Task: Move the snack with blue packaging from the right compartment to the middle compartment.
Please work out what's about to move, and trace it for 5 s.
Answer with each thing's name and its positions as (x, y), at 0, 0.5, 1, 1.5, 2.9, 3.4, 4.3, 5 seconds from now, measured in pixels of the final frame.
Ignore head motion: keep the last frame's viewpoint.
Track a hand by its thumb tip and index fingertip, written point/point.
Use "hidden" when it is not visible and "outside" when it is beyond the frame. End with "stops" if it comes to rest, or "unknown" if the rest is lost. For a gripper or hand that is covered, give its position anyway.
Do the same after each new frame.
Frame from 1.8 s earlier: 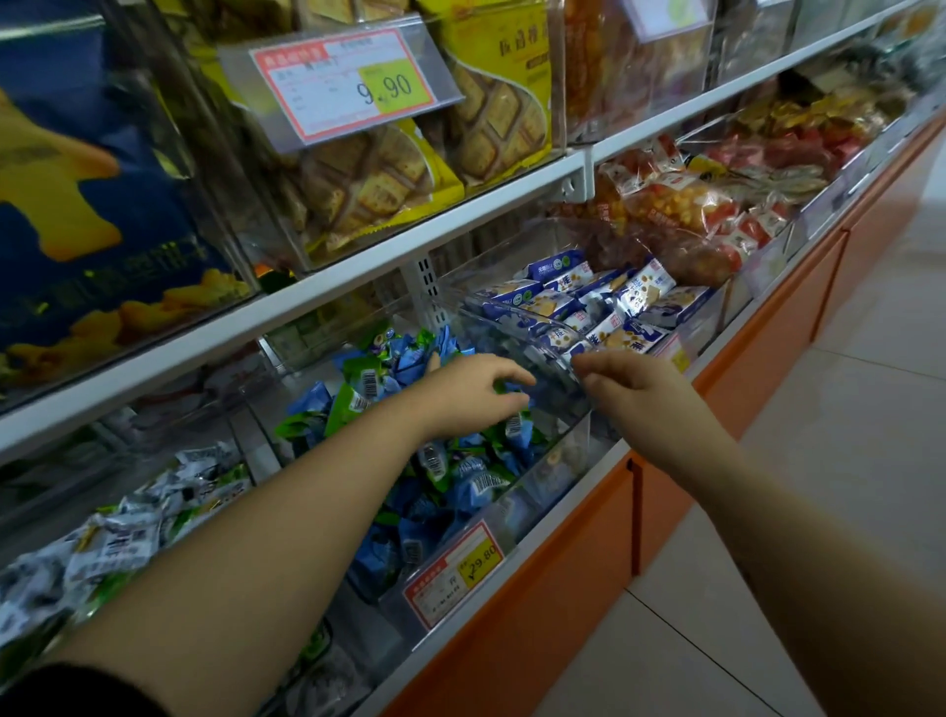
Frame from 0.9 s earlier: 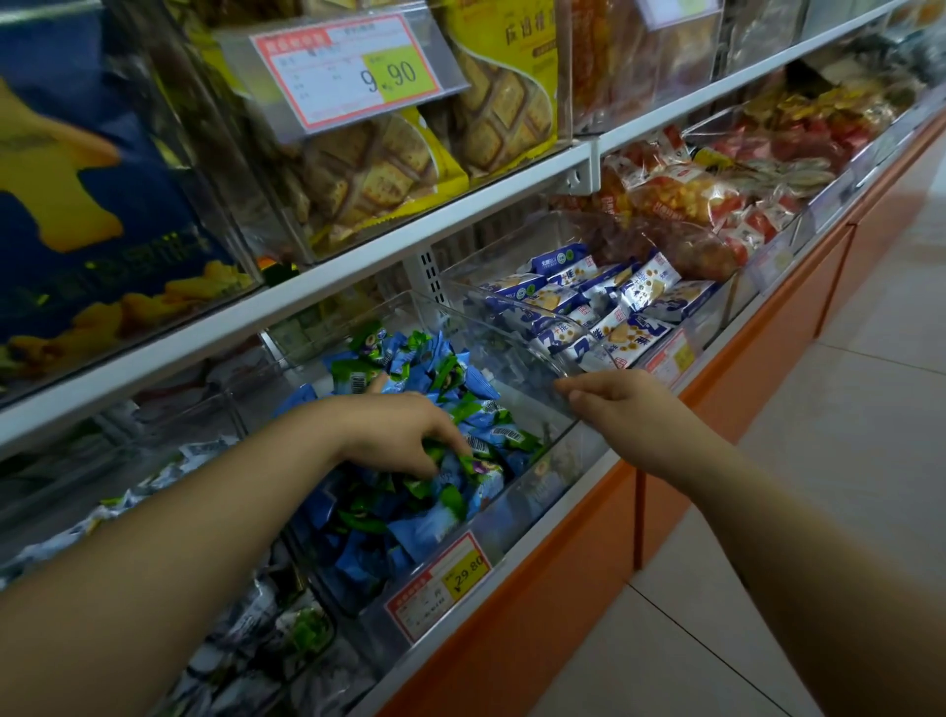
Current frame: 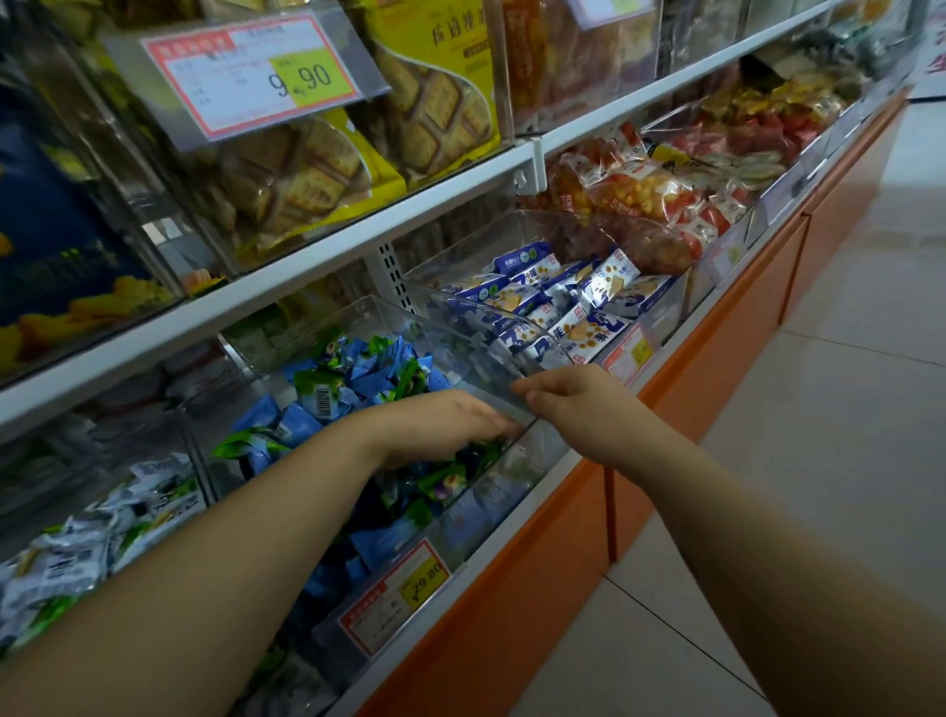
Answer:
white snack packet: hidden (364, 419) (100, 649) (171, 610) hidden hidden hidden hidden
left hand: (509, 423)/(528, 438) (326, 430)/(365, 415) (50, 704)/(109, 668) (153, 673)/(178, 642) (441, 463)/(462, 455) (387, 460)/(408, 460) (238, 500)/(272, 487) (221, 493)/(247, 494)
right hand: (533, 390)/(506, 384) (446, 387)/(420, 387) (241, 572)/(213, 557) (264, 577)/(236, 568) (525, 398)/(513, 376) (525, 402)/(510, 382) (315, 546)/(290, 489) (285, 455)/(270, 384)

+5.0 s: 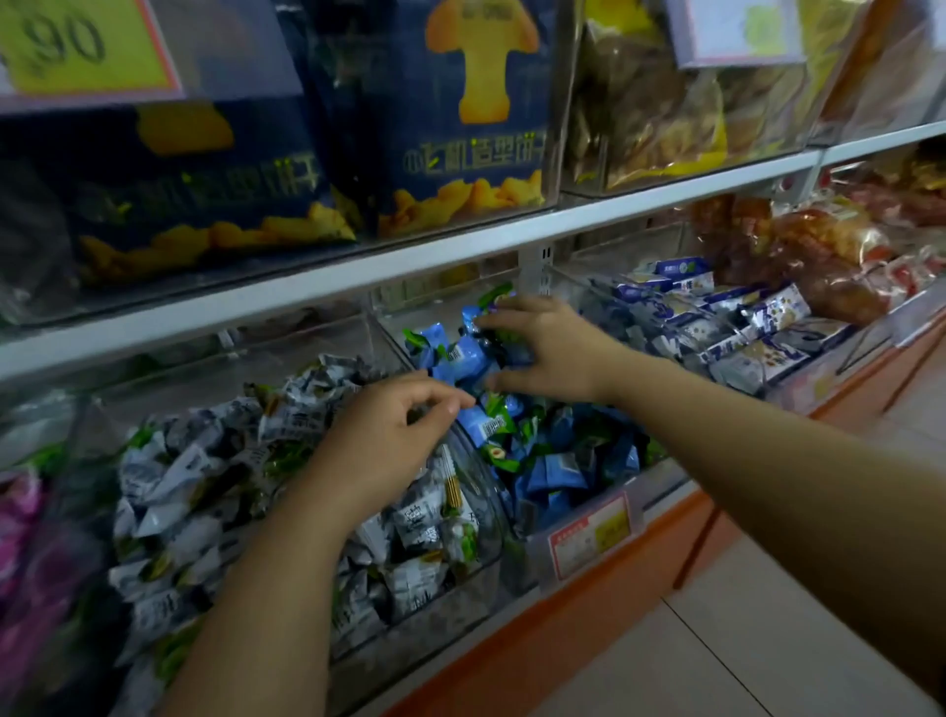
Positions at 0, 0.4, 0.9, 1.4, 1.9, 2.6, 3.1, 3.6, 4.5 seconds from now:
dark green snack packet: hidden hidden hidden (515, 398) (515, 398) (442, 357) (407, 365) (408, 368) hidden
left hand: (465, 393)/(489, 401) (454, 398)/(479, 404) (453, 395)/(477, 395) (448, 396)/(474, 398) (452, 395)/(477, 393) (464, 368)/(459, 313) (428, 368)/(418, 335) (433, 370)/(422, 332) unknown
right hand: (484, 381)/(473, 314) (546, 425)/(521, 384) (564, 408)/(543, 336) (541, 435)/(525, 407) (549, 406)/(530, 395) (462, 378)/(465, 359) (502, 437)/(490, 410) (510, 364)/(530, 361) outside

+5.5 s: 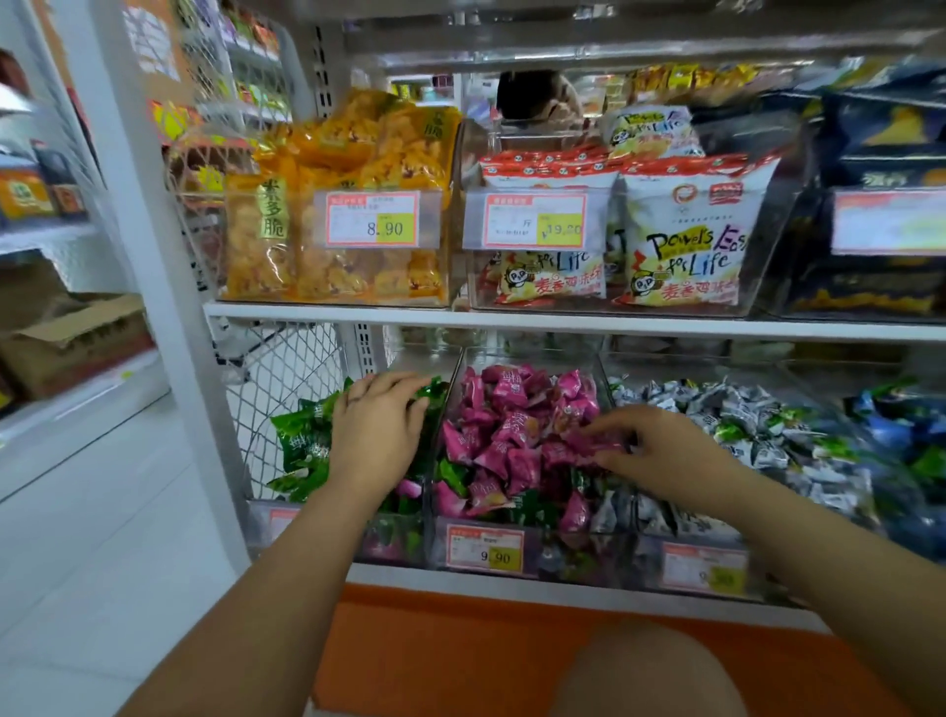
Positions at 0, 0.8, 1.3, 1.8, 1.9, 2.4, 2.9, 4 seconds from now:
left hand: (424, 395)/(429, 371) (867, 423)/(875, 415) (875, 430)/(886, 421) (860, 427)/(887, 421) (860, 427)/(887, 422) (860, 431)/(881, 421) (862, 433)/(887, 421) (931, 494)/(928, 489)
right hand: (591, 447)/(578, 425) outside (930, 539)/(886, 486) (870, 476)/(851, 416) (851, 488)/(825, 431) (867, 441)/(869, 434) (935, 418)/outside outside

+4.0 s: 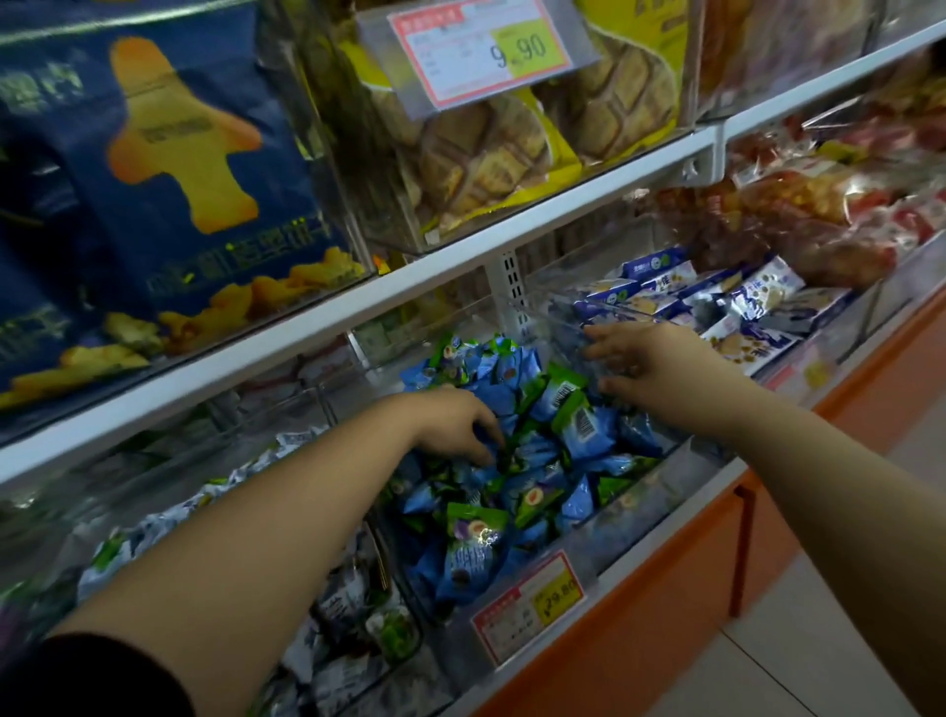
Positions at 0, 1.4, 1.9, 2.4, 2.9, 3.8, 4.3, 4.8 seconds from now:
blue snack packet: (582, 427) (556, 421) (440, 415) hidden hidden hidden hidden hidden
left hand: (496, 460)/(504, 445) (533, 409)/(526, 413) (416, 422)/(419, 423) (579, 388)/(577, 366) (527, 435)/(537, 408) (443, 429)/(465, 365) (436, 446)/(440, 399) (624, 426)/(623, 403)

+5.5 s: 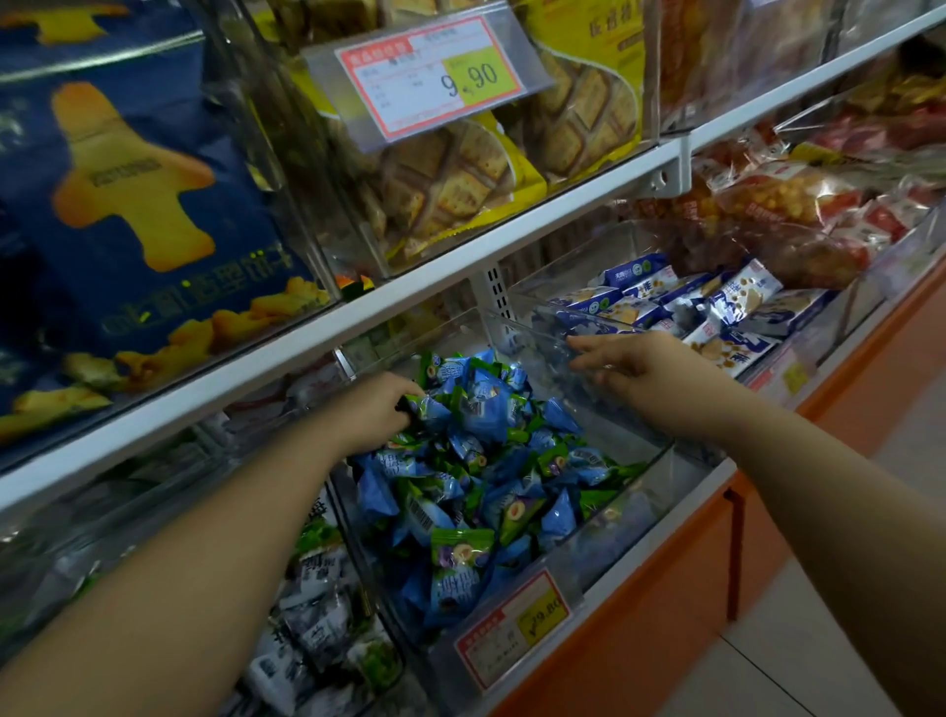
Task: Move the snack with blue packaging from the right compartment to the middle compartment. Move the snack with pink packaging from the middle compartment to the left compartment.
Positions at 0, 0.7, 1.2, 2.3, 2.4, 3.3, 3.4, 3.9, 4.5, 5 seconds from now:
left hand: (405, 411)/(427, 393) (491, 378)/(509, 351) (464, 462)/(486, 404) (342, 473)/(364, 450) (344, 473)/(366, 449) (350, 476)/(362, 467) (347, 478)/(361, 467) (347, 479)/(361, 467) (347, 479)/(357, 469) (302, 501)/(326, 464)
right hand: (603, 371)/(562, 366) (601, 370)/(561, 364) (567, 372)/(542, 356) (429, 480)/(447, 422) (451, 500)/(472, 450) (434, 459)/(449, 429) (438, 473)/(449, 444) (451, 525)/(465, 491) (433, 557)/(404, 503) (393, 491)/(391, 472)

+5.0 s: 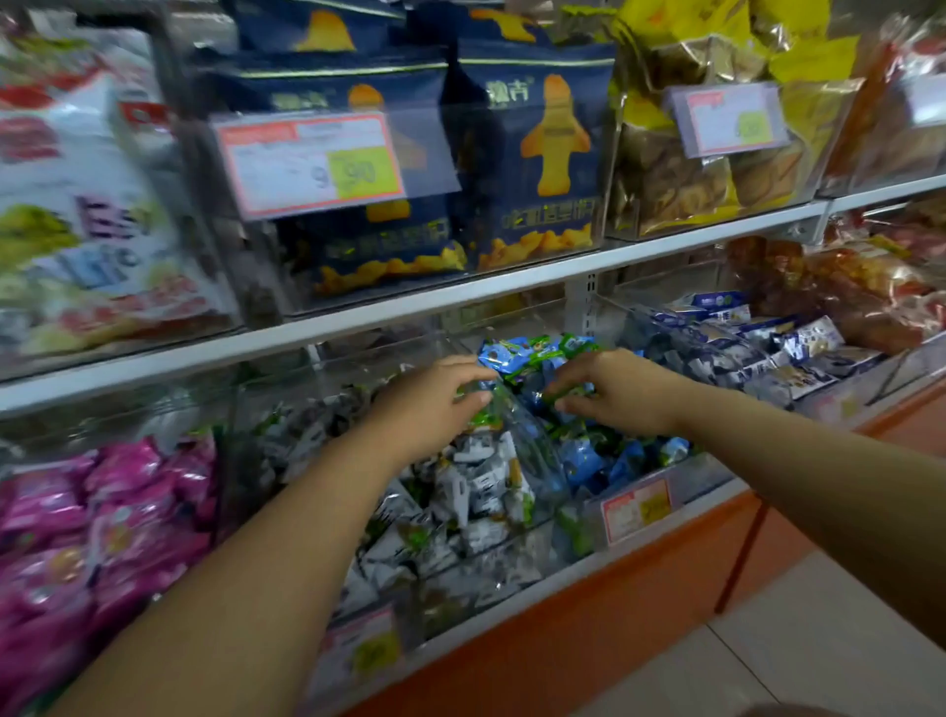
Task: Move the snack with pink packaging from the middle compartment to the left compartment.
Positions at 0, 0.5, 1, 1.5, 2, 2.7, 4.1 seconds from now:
dark green snack packet: hidden hidden (96, 695) (96, 695) (96, 695) (62, 705) outside
left hand: (490, 386)/(498, 369) (113, 504)/(146, 467) outside outside outside/(41, 599) outside outside
right hand: (551, 400)/(539, 390) (263, 506)/(266, 491) (10, 645)/outside (10, 572)/(25, 523) outside outside outside

